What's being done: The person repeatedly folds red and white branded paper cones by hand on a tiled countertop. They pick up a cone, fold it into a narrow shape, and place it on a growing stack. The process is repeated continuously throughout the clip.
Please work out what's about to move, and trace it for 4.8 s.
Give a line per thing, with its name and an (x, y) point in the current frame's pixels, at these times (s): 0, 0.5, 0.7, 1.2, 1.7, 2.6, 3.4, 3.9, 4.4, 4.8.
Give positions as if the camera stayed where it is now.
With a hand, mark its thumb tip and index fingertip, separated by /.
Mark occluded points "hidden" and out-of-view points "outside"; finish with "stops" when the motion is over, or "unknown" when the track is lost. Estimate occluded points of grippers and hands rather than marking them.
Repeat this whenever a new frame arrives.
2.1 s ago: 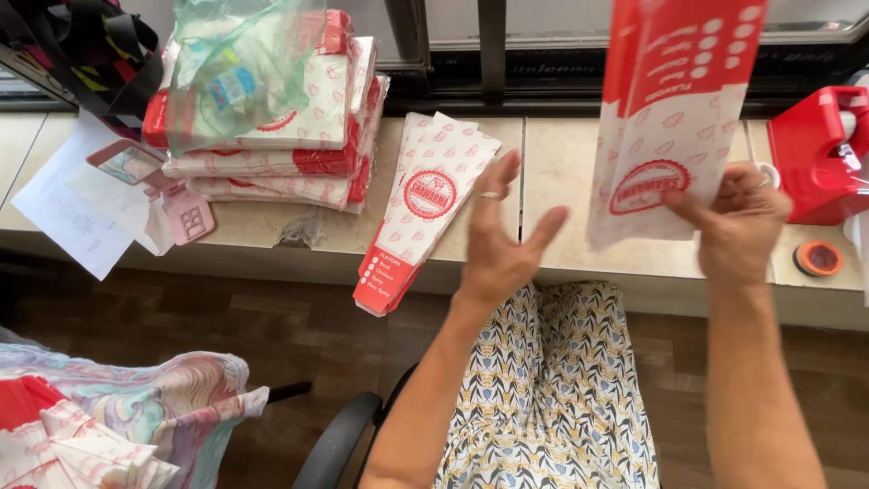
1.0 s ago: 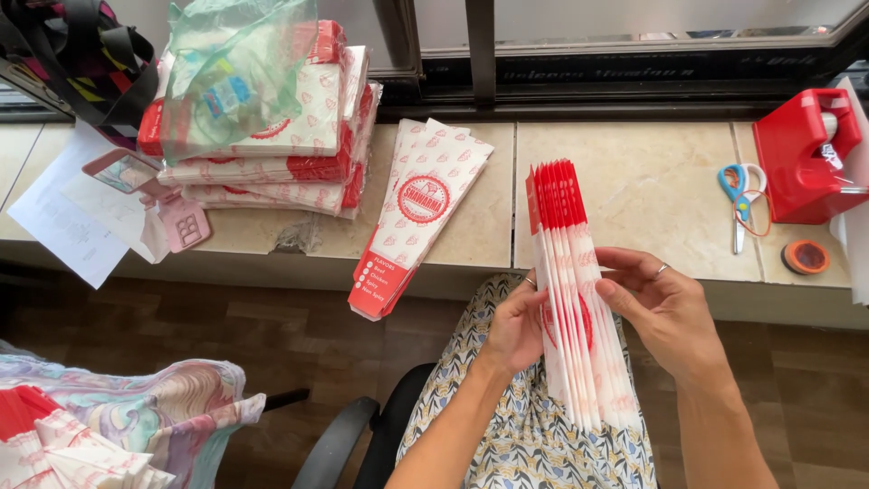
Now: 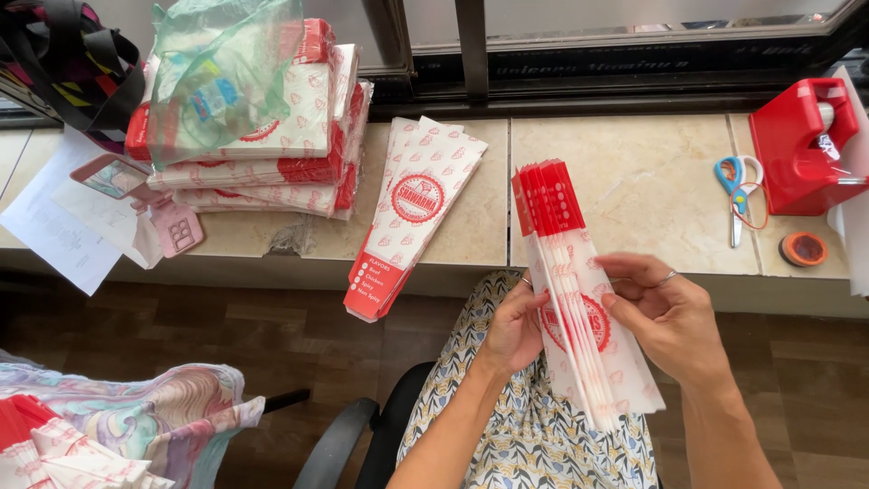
stack of red and white paper cones: (577, 292) (574, 293) (571, 291) (563, 284) (598, 228) (578, 216) (600, 237) (600, 237) (600, 237) (598, 226)
small bunch of red and white paper cones: (411, 217) (411, 217) (411, 217) (411, 217) (411, 217) (408, 218) (474, 260) (449, 269) (402, 213) (412, 216)
red and white paper cone: hidden hidden hidden hidden hidden hidden hidden (565, 219) (590, 203) (590, 203)
left hand: (547, 292)/(557, 265) (546, 294)/(556, 264) (546, 294)/(552, 263) (541, 287)/(537, 258) (442, 245)/(396, 199) (413, 267)/(361, 214) (432, 316)/(412, 235) (413, 318)/(395, 249) (392, 254)/(359, 205) (517, 228)/(517, 235)
right hand: (604, 298)/(600, 265) (589, 312)/(584, 287) (593, 305)/(586, 283) (590, 310)/(604, 247) (645, 204)/(613, 192) (565, 259)/(558, 183) (560, 212)/(567, 193) (648, 198)/(653, 184) (728, 202)/(721, 197) (635, 237)/(638, 228)

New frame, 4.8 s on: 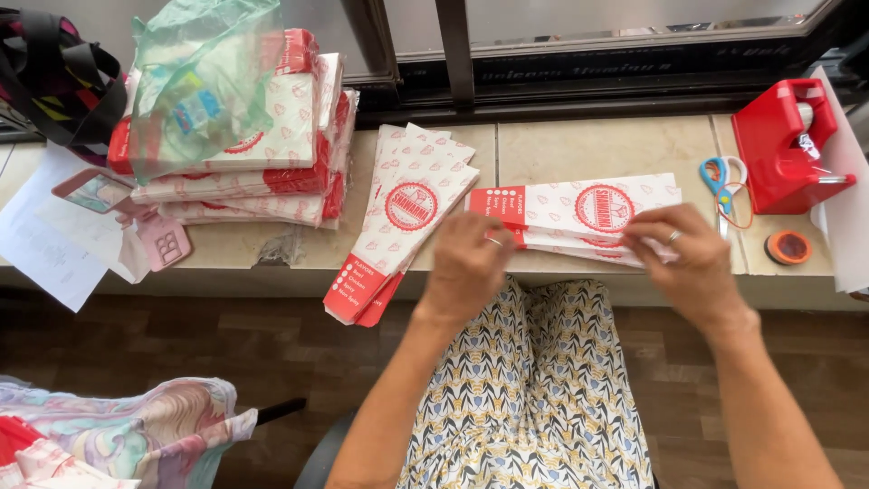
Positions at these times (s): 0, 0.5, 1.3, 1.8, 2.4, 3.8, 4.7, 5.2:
stack of red and white paper cones: (581, 236) (581, 231) (589, 232) (593, 234) (587, 232) (584, 216) (601, 212) (584, 208)
left hand: (506, 234)/(506, 242) (521, 238)/(525, 210) (524, 243)/(534, 217) (529, 240)/(533, 203) (523, 242)/(525, 207) (526, 239)/(531, 206) (540, 237)/(545, 198) (537, 237)/(524, 189)
right hand: (624, 241)/(627, 231) (595, 241)/(595, 225) (572, 266)/(565, 240) (559, 270)/(557, 254) (623, 264)/(629, 253) (619, 258)/(581, 188) (524, 238)/(538, 193) (608, 246)/(652, 188)

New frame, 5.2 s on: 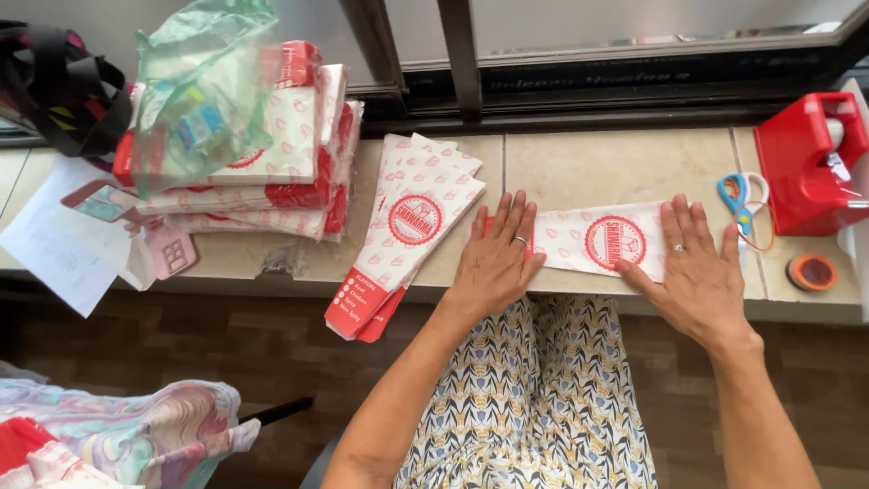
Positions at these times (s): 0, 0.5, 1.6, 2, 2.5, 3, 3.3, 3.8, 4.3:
stack of red and white paper cones: (591, 244) (585, 297) (585, 297) (585, 297) (585, 297) (585, 297) (585, 297) (580, 271) (598, 264)
small bunch of red and white paper cones: (405, 238) (393, 241) (509, 315) (512, 322) (360, 306) (395, 299) (415, 256) (397, 218) (397, 218)
red and white paper cone: hidden hidden hidden hidden (611, 234) (589, 228) (582, 227) (584, 227) (588, 227)
left hand: (546, 252)/(533, 202) (402, 280)/(348, 241) (460, 375)/(439, 284) (463, 383)/(444, 288) (334, 372)/(290, 296) (366, 367)/(328, 290) (397, 323)/(352, 256) (490, 252)/(485, 221) (512, 245)/(516, 215)
right hand: (620, 263)/(668, 203) (656, 276)/(689, 198) (622, 268)/(617, 257) (622, 275)/(620, 268) (700, 223)/(716, 210) (733, 222)/(742, 210) (575, 222)/(573, 199) (562, 265)/(559, 238) (526, 288)/(527, 257)

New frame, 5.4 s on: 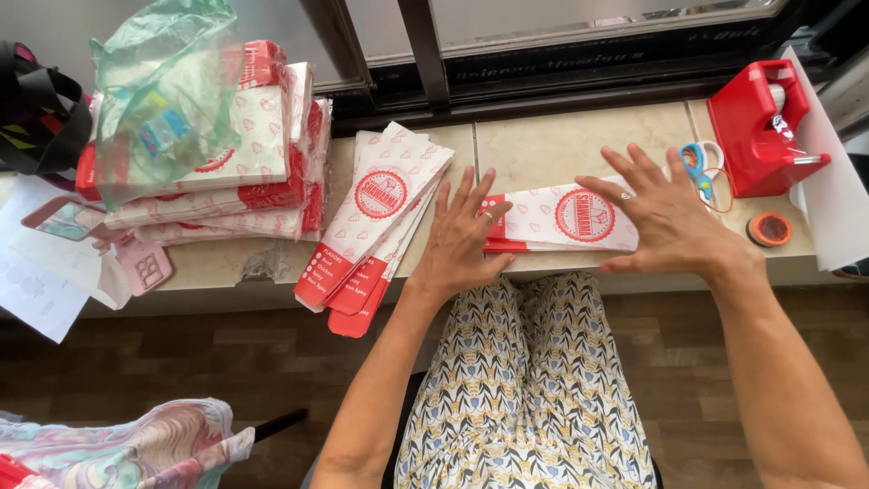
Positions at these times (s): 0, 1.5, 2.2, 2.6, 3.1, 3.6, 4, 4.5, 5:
small bunch of red and white paper cones: (373, 212) (373, 211) (380, 191) (564, 190) (571, 204) (560, 206) (561, 207) (559, 219) (552, 221)
left hand: (511, 257)/(510, 208) (382, 248)/(336, 216) (370, 241)/(325, 189) (499, 209)/(502, 170) (522, 187)/(524, 184) (544, 240)/(543, 242) (507, 242)/(505, 240) (453, 249)/(462, 241) (488, 258)/(492, 212)
right hand: (602, 273)/(578, 180) (617, 245)/(614, 187) (602, 237)/(607, 179) (628, 197)/(655, 162) (610, 210)/(612, 200) (544, 239)/(551, 236) (566, 234)/(578, 239) (648, 232)/(641, 223) (658, 232)/(653, 219)

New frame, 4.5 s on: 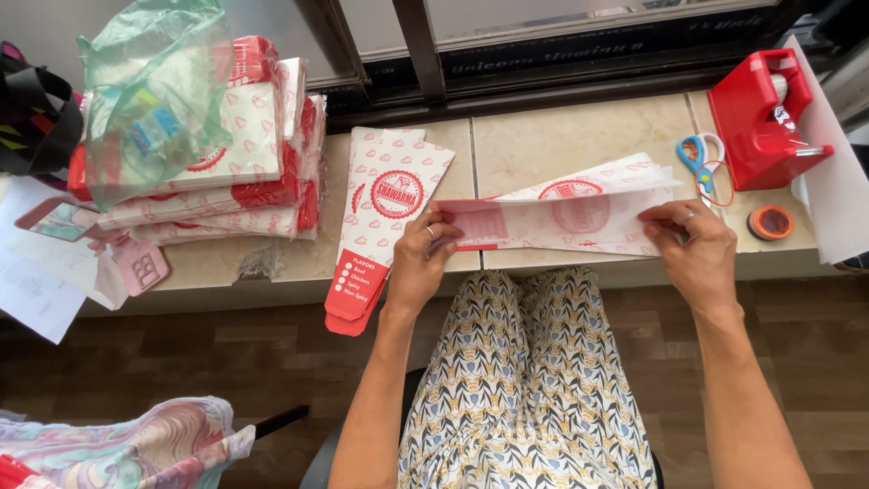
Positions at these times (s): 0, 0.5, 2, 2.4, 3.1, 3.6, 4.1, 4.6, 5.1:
stack of red and white paper cones: (563, 217) (563, 217) (563, 217) (563, 217) (570, 229) (574, 241) stops
small bunch of red and white paper cones: (559, 213) (553, 215) (514, 234) (527, 248) (596, 186) (640, 146) (553, 148) stops
left hand: (452, 245)/(461, 236) (487, 253)/(491, 207) (456, 279)/(462, 200) (473, 320)/(474, 213) (563, 256)/(570, 172) (508, 245)/(495, 199) (506, 241)/(501, 213) (516, 250)/(502, 211) (499, 248)/(502, 212)
right hand: (650, 226)/(643, 217) (660, 226)/(654, 213) (603, 210)/(617, 190) (606, 225)/(619, 200) unknown

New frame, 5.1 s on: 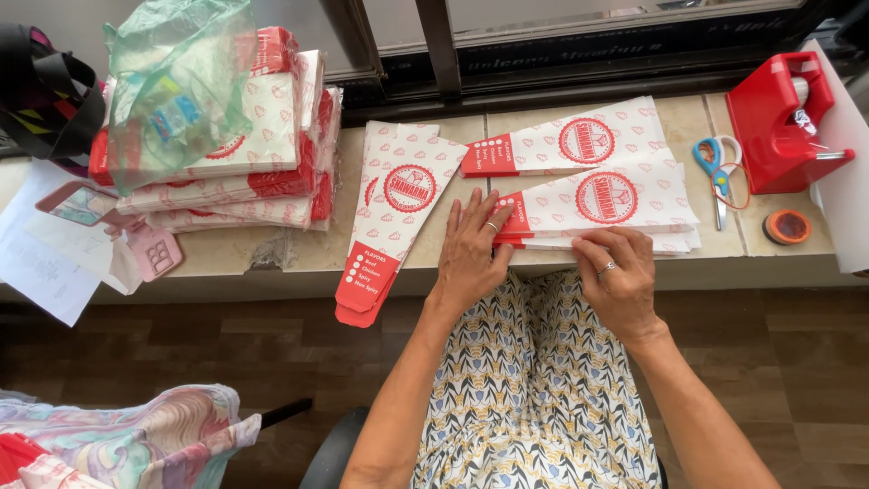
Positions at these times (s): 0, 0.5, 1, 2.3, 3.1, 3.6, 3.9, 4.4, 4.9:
stack of red and white paper cones: (581, 238) (580, 239) (583, 239) (588, 235) (584, 225) stops
small bunch of red and white paper cones: (568, 144) (568, 144) (568, 144) (568, 144) (568, 144) (568, 144) (568, 144) (571, 148) (564, 120)
left hand: (509, 244)/(513, 208) (512, 237)/(512, 208) (513, 239)/(516, 209) (515, 249)/(514, 212) (538, 248)/(540, 192) (555, 242)/(558, 201) (551, 239)/(554, 201) (519, 187)/(523, 155) (525, 160)/(520, 111)
right hand: (576, 247)/(574, 242) (571, 257)/(570, 238) (570, 259)/(573, 232) (667, 249)/(682, 224) (614, 255)/(586, 177) (580, 235)/(570, 197) (591, 237)/(611, 183) (626, 233)/(647, 171) (650, 230)/(651, 170)

